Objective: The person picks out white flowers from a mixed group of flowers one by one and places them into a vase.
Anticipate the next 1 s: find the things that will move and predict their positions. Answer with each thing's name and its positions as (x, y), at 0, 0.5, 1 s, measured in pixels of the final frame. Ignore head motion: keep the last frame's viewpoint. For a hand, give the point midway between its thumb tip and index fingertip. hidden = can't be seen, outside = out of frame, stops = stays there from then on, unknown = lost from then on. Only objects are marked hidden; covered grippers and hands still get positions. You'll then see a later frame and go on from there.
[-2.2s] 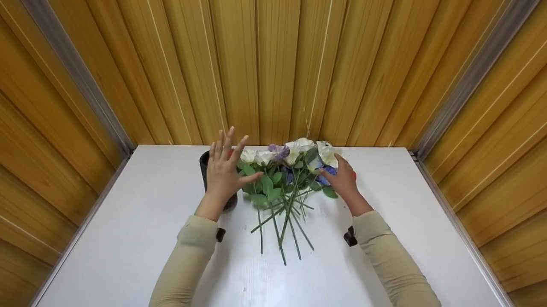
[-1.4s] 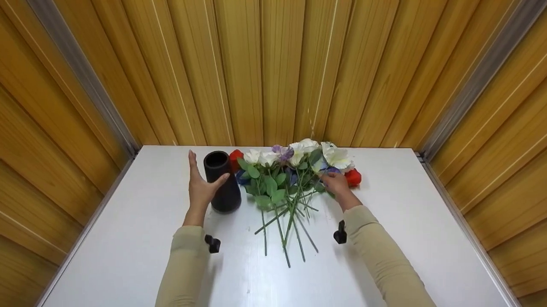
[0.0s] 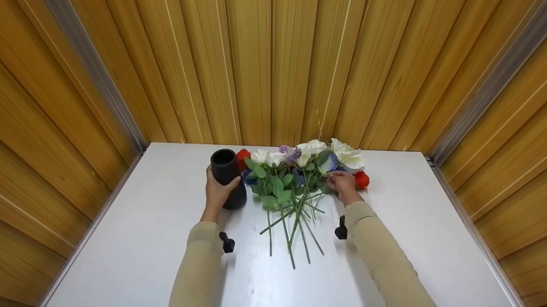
white iris flower: (346, 155) (359, 139) (358, 108)
right hand: (334, 177) (346, 161) (340, 134)

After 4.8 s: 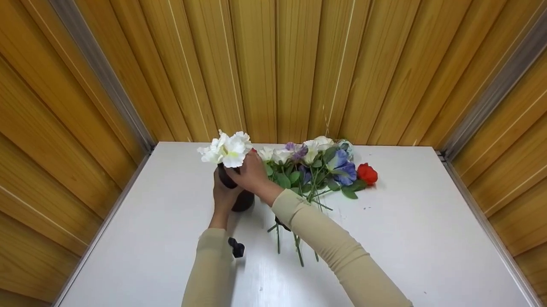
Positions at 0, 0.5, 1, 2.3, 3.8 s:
white iris flower: (315, 148) (315, 148) (315, 148) (315, 148) (311, 134)
right hand: (233, 163) (239, 169) (261, 157) (317, 178) (318, 167)

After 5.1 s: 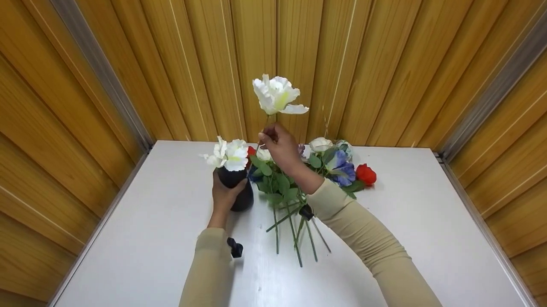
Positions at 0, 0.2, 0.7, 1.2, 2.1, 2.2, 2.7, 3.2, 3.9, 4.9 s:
white iris flower: (277, 95) (276, 95) (265, 107) (247, 121) (246, 136) (245, 137) (245, 145) stops
right hand: (265, 137) (260, 136) (247, 138) (240, 151) unknown

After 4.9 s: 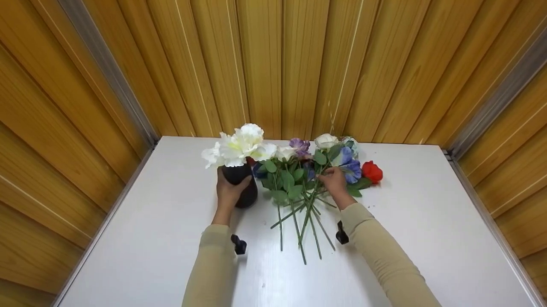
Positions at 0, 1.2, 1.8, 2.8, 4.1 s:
white rose with leafy stem: (326, 141) (325, 140) (324, 135) (332, 113) (345, 84)
right hand: (326, 176) (326, 180) (324, 177) (329, 159) (316, 142)

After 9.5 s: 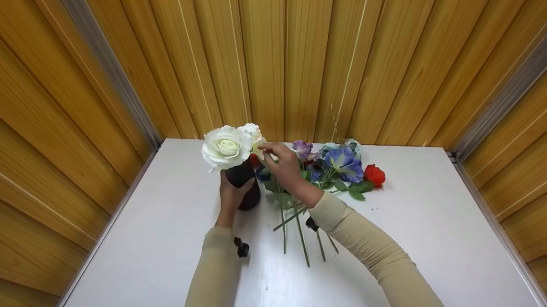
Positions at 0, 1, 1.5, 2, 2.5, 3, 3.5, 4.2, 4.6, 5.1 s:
white rose with leafy stem: (289, 155) (289, 155) (289, 155) (289, 155) (289, 155) (288, 155) (286, 156) (293, 149) (313, 131) (329, 97)
right hand: (265, 153) (306, 161) (308, 183) (308, 192) (307, 196) (303, 196) (304, 193) (298, 192) (309, 174) (306, 143)

